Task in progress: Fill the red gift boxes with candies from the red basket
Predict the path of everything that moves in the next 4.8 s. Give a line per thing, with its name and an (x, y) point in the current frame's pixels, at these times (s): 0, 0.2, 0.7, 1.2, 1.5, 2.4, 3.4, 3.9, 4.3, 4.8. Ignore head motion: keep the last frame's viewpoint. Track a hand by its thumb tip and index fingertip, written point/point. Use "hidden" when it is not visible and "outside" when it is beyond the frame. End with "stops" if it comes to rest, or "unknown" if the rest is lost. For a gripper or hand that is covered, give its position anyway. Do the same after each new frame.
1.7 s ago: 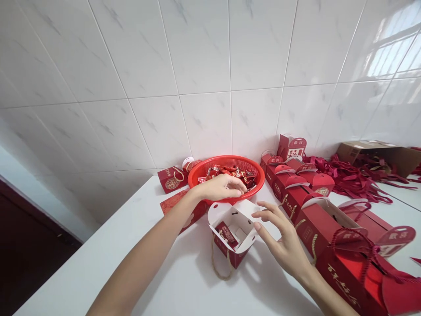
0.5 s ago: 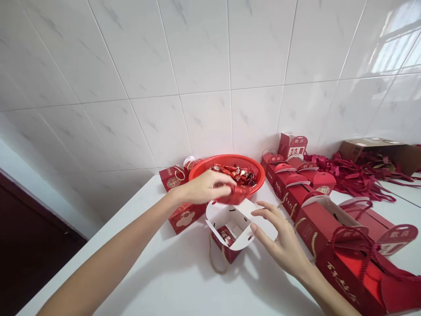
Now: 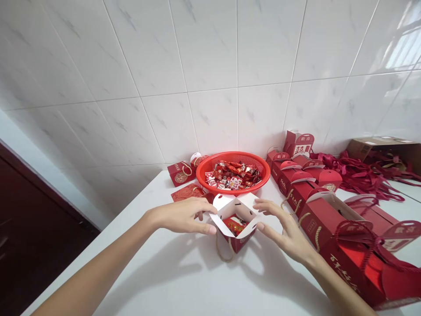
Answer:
red gift box with rope handles: (235, 226) (234, 234) (238, 239) (241, 241) (243, 245) outside (379, 222) stops
red gift box with round gold emblem: (180, 173) (180, 173) (180, 173) (180, 173) (180, 173) (180, 173) (180, 173) (180, 171) (166, 175) (238, 220)
left hand: (218, 230)/(216, 227) (219, 230)/(222, 228) (233, 226)/(233, 197) (240, 235)/(247, 225) (244, 236)/(253, 224) (250, 252)/(253, 257) (207, 186)/(210, 185) (187, 177)/(191, 166) (178, 168)/(181, 168) (228, 196)/(232, 200)
right hand: (256, 221)/(252, 210) (253, 236)/(249, 232) (248, 242)/(246, 233) (244, 233)/(245, 215) (233, 261)/(248, 222) outside unknown

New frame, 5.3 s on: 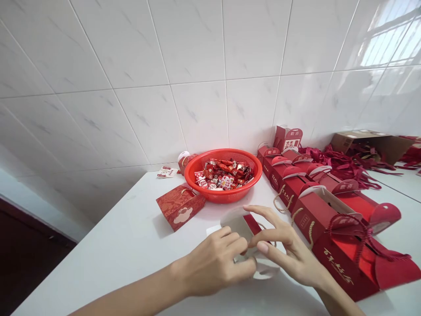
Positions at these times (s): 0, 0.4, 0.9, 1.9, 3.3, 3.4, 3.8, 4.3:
red gift box with round gold emblem: (247, 244) (248, 237) (237, 232) (233, 233) stops
left hand: (245, 256)/(246, 264) (238, 268)/(247, 270) (240, 248)/(239, 211) (236, 177)/(236, 177) (226, 192)/(234, 192) (226, 194)/(236, 188) (226, 195)/(232, 193) (235, 173)/(232, 172)
right hand: (256, 243)/(248, 254) (253, 230)/(253, 211) (245, 260)/(251, 211) (251, 240)/(259, 197) (279, 208)/(271, 218) (277, 209)/(270, 219) (273, 213)/(269, 228) (275, 213)/(271, 229)

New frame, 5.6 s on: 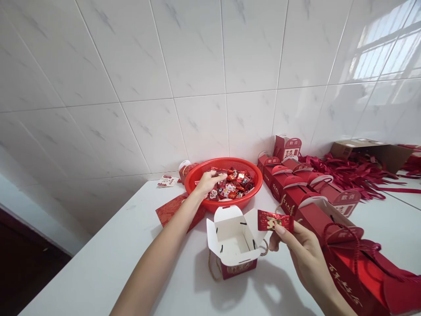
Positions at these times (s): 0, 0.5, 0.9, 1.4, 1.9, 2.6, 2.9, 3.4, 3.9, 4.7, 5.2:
red and gold candy packet: (275, 222) (275, 221) (285, 220) (284, 221) stops
red candy packet with white heart: hidden (234, 174) (269, 222) (264, 222) (262, 221) (260, 225) stops
left hand: (231, 176)/(227, 175) (245, 177)/(244, 177) (272, 221)/(284, 216) (259, 234)/(279, 199) unknown
right hand: (276, 224)/(273, 241) (277, 221)/(271, 232) (282, 217)/(271, 226) (272, 226)/(267, 213) (271, 226)/(268, 214) (271, 228)/(267, 217) stops

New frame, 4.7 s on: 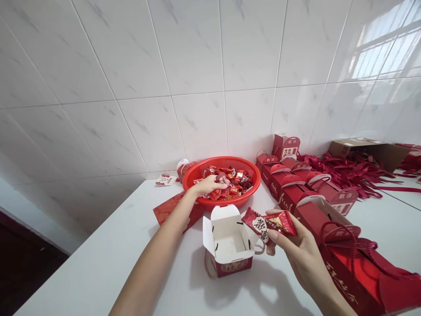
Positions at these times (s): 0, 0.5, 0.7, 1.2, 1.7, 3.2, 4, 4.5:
red gift box with round gold emblem: (230, 244) (230, 244) (230, 244) (230, 244) (230, 244) (229, 251) (244, 258) (245, 262)
red and gold candy packet: (281, 223) (282, 222) (282, 223) (282, 223) (283, 216) (233, 252) hidden hidden
red candy packet with white heart: (257, 225) (258, 224) (258, 224) (258, 224) (256, 216) hidden hidden hidden
left hand: (230, 189)/(228, 188) (231, 180)/(227, 179) (228, 176)/(226, 176) (222, 177)/(223, 174) (225, 169)/(230, 177) (226, 238)/(235, 219) (245, 241)/(239, 230) (239, 258)/(236, 247)
right hand: (269, 227)/(267, 215) (270, 228)/(268, 216) (269, 227)/(267, 215) (269, 226)/(268, 214) (266, 218)/(267, 207) (249, 247)/(246, 221) (253, 238)/(255, 218) (256, 235)/(258, 223)

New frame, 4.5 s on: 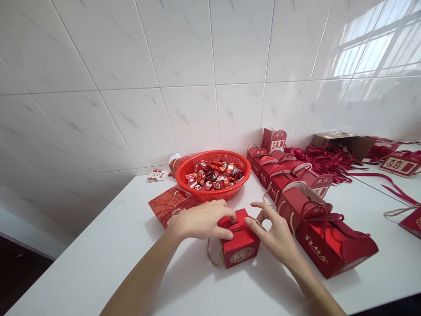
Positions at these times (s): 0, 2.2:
red gift box with round gold emblem: (238, 239) (380, 202)
left hand: (233, 237)/(229, 229) (249, 212)/(258, 201)
right hand: (247, 217)/(248, 208) (394, 160)/(388, 161)

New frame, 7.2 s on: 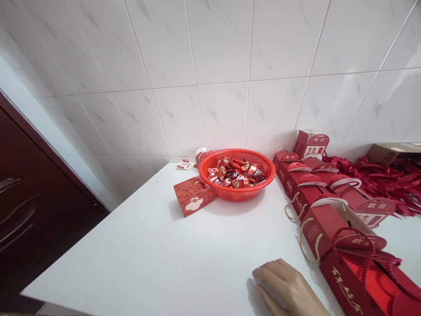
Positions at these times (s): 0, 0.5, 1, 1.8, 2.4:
flat folded red floral gift box: hidden hidden hidden (236, 235) (224, 238)
long red ribbon: hidden hidden hidden (121, 294) (145, 286)
right hand: (264, 284)/(260, 294) (264, 283)/(258, 293) (262, 280)/(254, 285) (273, 233)/(270, 225) outside/(162, 275)

